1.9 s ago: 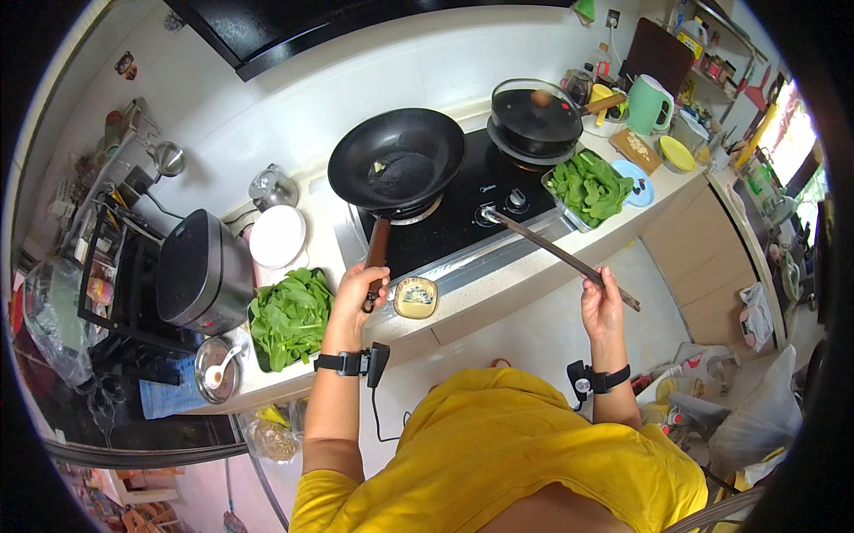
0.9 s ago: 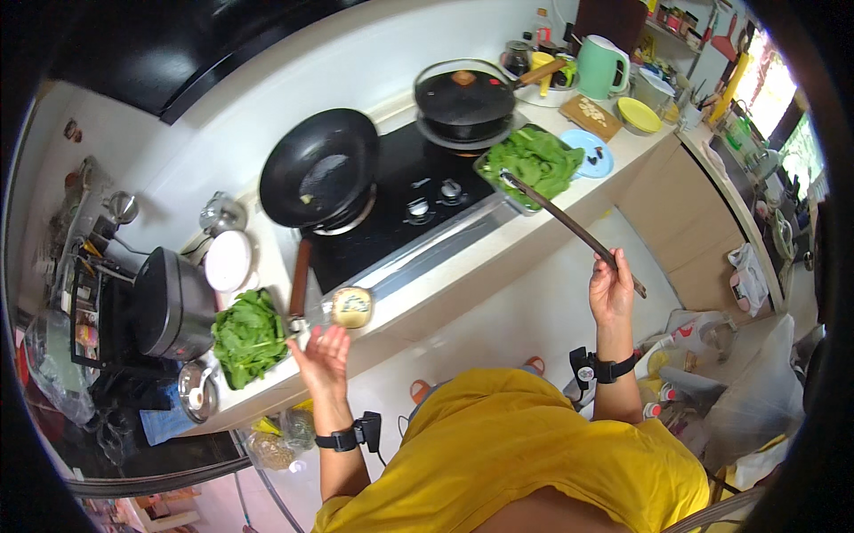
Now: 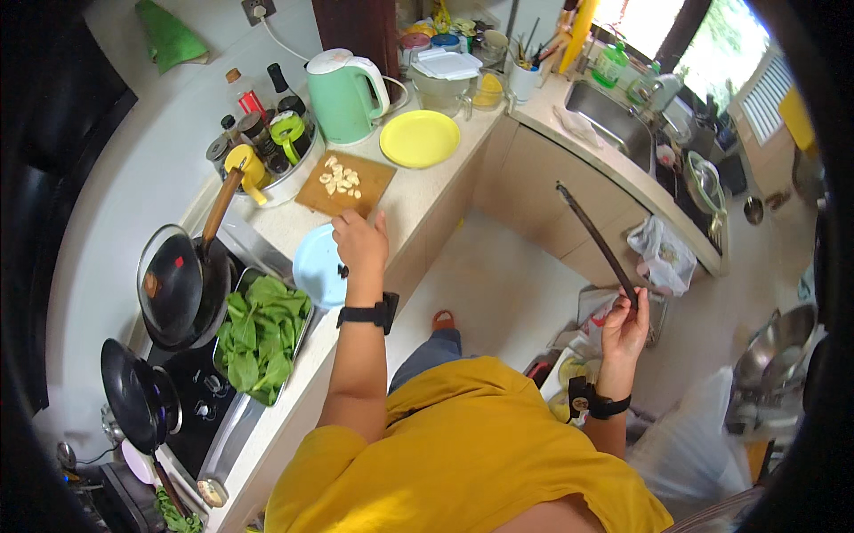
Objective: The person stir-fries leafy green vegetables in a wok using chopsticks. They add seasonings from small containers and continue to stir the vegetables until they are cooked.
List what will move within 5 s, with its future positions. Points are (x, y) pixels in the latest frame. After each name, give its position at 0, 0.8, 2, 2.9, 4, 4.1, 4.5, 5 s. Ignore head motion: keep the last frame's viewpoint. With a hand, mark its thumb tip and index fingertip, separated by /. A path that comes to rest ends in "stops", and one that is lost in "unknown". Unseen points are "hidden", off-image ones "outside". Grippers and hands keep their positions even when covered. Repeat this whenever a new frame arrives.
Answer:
long dark wooden chopsticks: (600, 243) (523, 105) (510, 96) (439, 124) (370, 170) (369, 177) (382, 178) (349, 205)
handful of garlic pieces: (335, 180) (327, 193) (310, 229) (337, 391) (142, 406) stops
left hand: (381, 218)/(348, 214) (342, 194)/(330, 202) (317, 209)/(319, 210) (317, 382)/(315, 372) outside/(248, 528) outside/(324, 526) outside/(425, 524) outside
right hand: (644, 294)/(637, 290) (571, 110)/(564, 108) (553, 88)/(546, 90) (485, 98)/(480, 103) (430, 141)/(420, 150) (426, 143)/(417, 150) (438, 142)/(431, 151) (421, 181)/(409, 193)

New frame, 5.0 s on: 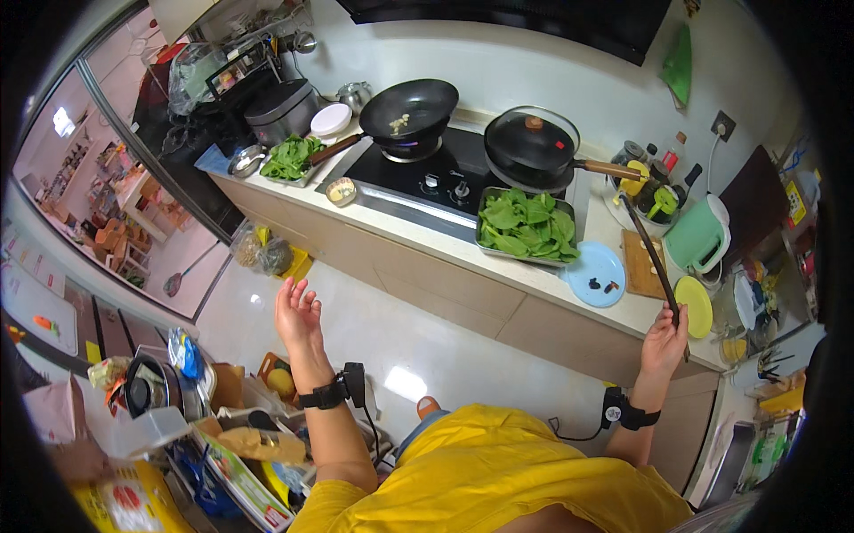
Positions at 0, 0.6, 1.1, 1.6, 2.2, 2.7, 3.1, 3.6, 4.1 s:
long dark wooden chopsticks: (657, 266) (633, 229) (605, 288) (601, 301) (600, 270) (603, 284) (604, 285) (612, 275) (595, 249)
left hand: (285, 283)/(291, 279) (295, 228)/(302, 229) (317, 156)/(326, 160) (305, 127)/(309, 133) (320, 150)/(325, 160) (341, 168)/(345, 179) (339, 162)/(341, 172) (320, 163)/(338, 174) (328, 167)/(348, 182)
right hand: (685, 310)/(676, 304) (658, 274)/(649, 265) (608, 356)/(600, 345) (593, 368)/(588, 353) (608, 329)/(600, 316) (608, 349)/(600, 336) (609, 351)/(601, 338) (615, 340)/(607, 326) (598, 317)/(590, 304)

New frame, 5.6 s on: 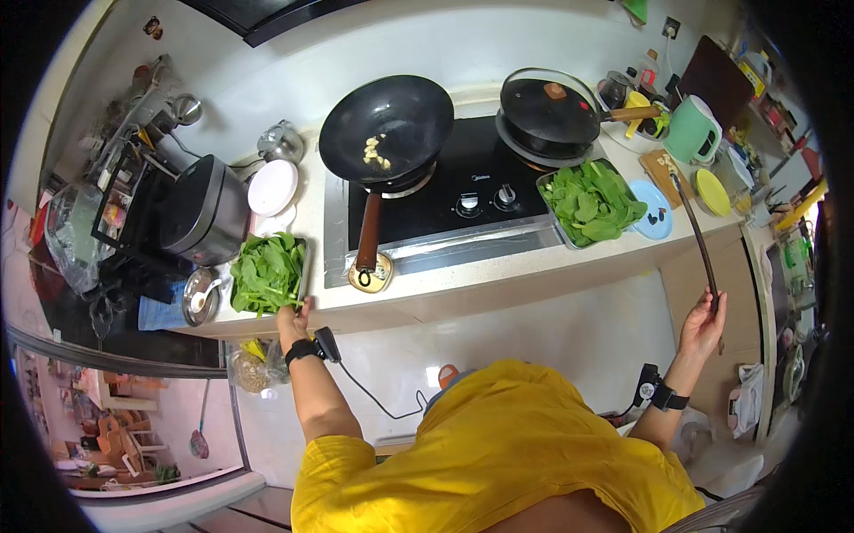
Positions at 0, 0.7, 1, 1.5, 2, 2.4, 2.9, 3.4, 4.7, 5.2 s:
long dark wooden chopsticks: (702, 247) (666, 215) (676, 246) (705, 316) (686, 262) (667, 227) (661, 215) (652, 214) (529, 128) (440, 134)
rectangular metal tray: (272, 276) (239, 281) (254, 173) (320, 81) (268, 142) (248, 277) (283, 284) (282, 277) stops
bunch of leafy greens: (268, 273) (235, 267) (256, 155) (381, 122) (390, 128) (390, 128) (390, 128) (390, 128) (390, 128) (382, 136)
left hand: (287, 297)/(290, 293) (216, 315)/(223, 301) (210, 186)/(223, 182) (299, 96)/(289, 90) (238, 187)/(249, 176) (246, 334)/(255, 323) (287, 328)/(287, 317) (294, 312)/(270, 307) (370, 251)/(345, 241) (364, 257)/(347, 239)
right hand: (723, 300)/(717, 292) (698, 257)/(689, 253) (701, 292)/(694, 285) (710, 372)/(708, 363) (707, 309)/(701, 303) (699, 275)/(690, 269) (697, 266)/(687, 258) (692, 268)/(680, 260) (574, 122)/(559, 121) (433, 136)/(435, 133)

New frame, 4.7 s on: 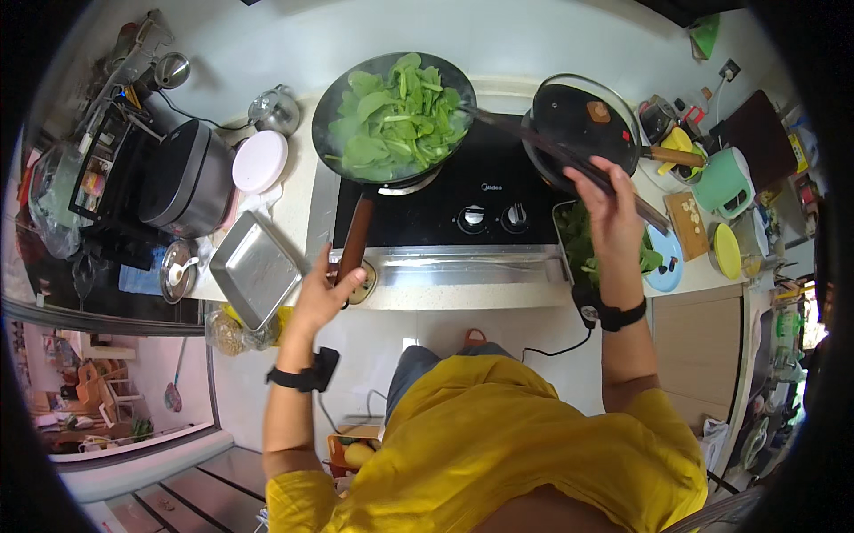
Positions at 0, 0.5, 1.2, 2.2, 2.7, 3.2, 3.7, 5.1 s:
long dark wooden chopsticks: (566, 160) (456, 139) (458, 125) (488, 127) (466, 148) (439, 129) (475, 138) (464, 109)
bunch of leafy greens: (398, 119) (387, 124) (386, 126) (383, 122) (375, 122) (383, 120) stops
left hand: (355, 264)/(330, 242) (346, 272)/(331, 245) (344, 275)/(330, 245) (328, 279)/(312, 247) (320, 278)/(305, 251) (318, 275)/(302, 249) (311, 272)/(297, 246) (295, 265)/(283, 242)
right hand: (620, 170)/(602, 161) (447, 141)/(451, 136) (456, 115)/(456, 119) (486, 121)/(485, 119) (469, 144)/(466, 139) (436, 122)/(436, 122) (459, 133)/(461, 130) (453, 107)/(453, 101)

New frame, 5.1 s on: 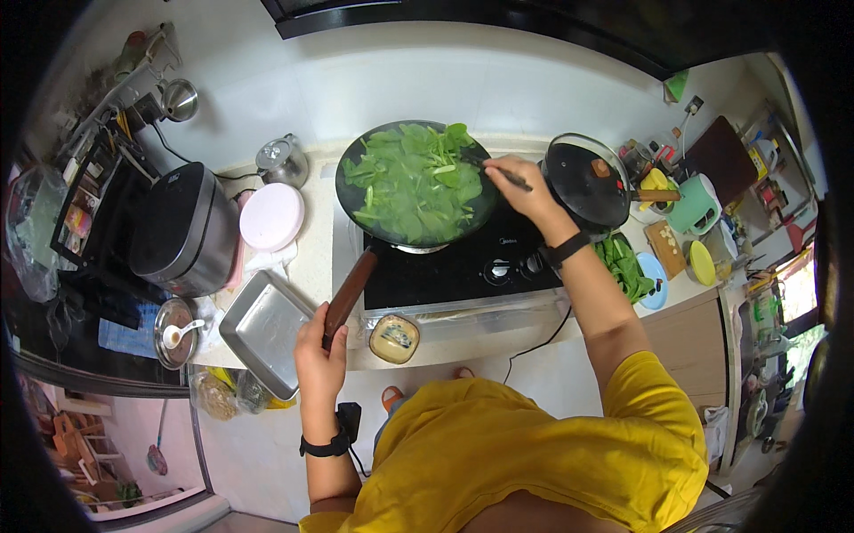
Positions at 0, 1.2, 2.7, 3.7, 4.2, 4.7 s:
long dark wooden chopsticks: (499, 172) (473, 187) (468, 178) (461, 188) (515, 169) (470, 206)
right hand: (489, 170)/(488, 164) (484, 182)/(476, 180) (482, 166)/(476, 167) (468, 182)/(462, 180) (522, 161)/(515, 161) (467, 193)/(463, 195)

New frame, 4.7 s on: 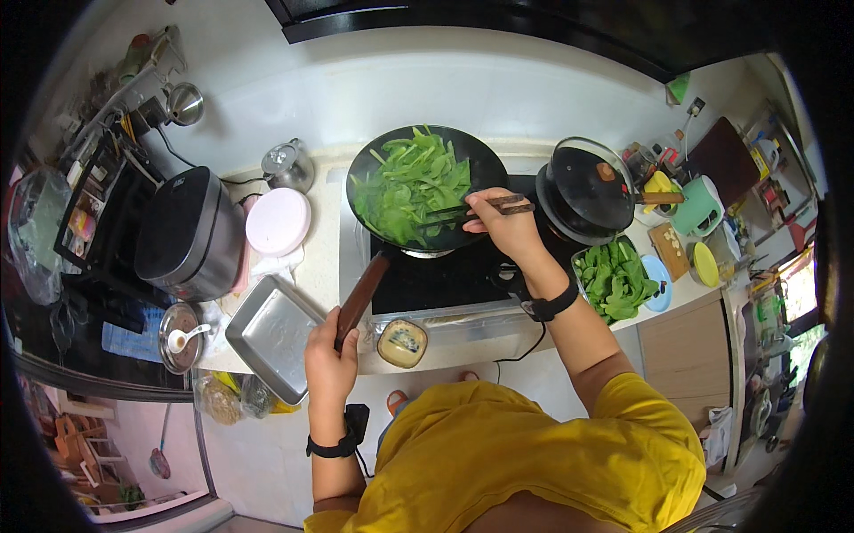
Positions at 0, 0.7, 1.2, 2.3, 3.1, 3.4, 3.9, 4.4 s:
long dark wooden chopsticks: (478, 211) (500, 175) (462, 211) (509, 199) (433, 180) (475, 168) (507, 197) (469, 158)
right hand: (475, 197)/(471, 200) (508, 166)/(503, 167) (468, 204)/(462, 202) (514, 188)/(509, 191) (436, 172)/(429, 170) (471, 159)/(467, 160) (503, 188)/(496, 188) (470, 150)/(466, 151)

